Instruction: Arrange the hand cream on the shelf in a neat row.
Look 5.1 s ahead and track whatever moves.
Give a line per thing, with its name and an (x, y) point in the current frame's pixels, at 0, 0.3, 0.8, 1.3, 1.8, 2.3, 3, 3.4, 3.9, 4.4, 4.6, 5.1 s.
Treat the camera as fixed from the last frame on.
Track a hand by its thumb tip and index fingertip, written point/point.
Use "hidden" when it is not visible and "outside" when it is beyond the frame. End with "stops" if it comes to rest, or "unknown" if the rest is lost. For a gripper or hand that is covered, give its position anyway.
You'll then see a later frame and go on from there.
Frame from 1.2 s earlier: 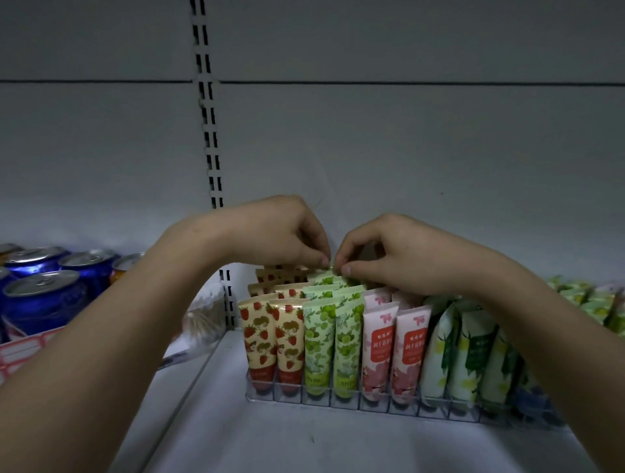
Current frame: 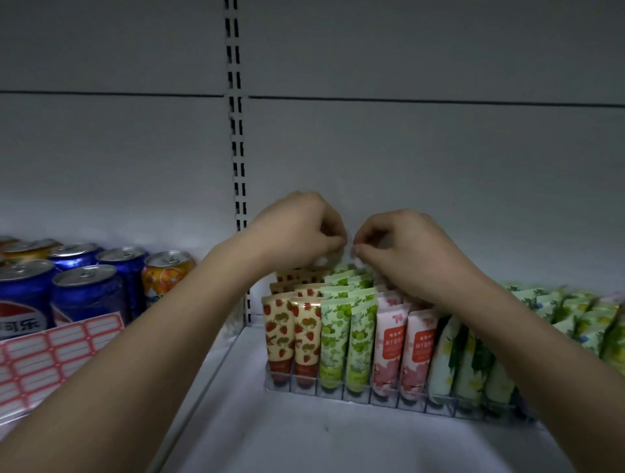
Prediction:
left hand: (344, 240)/(348, 244) (275, 247)/(284, 248) (287, 287)/(289, 291) (278, 301)/(279, 300) (277, 274)/(282, 275) (284, 289)/(288, 285) (278, 274)/(282, 264) (282, 281)/(283, 271) (270, 260)/(271, 248) (281, 278)/(288, 268) (283, 285)/(289, 272) (284, 288)/(291, 273)
right hand: (353, 244)/(352, 247) (290, 252)/(292, 259) (298, 287)/(303, 291) (285, 306)/(286, 309) (297, 269)/(294, 271) (304, 282)/(303, 274) (309, 266)/(311, 270) (308, 267)/(314, 272) (332, 252)/(327, 254) (318, 262)/(313, 263) (315, 261)/(310, 263) (309, 257)/(307, 261)

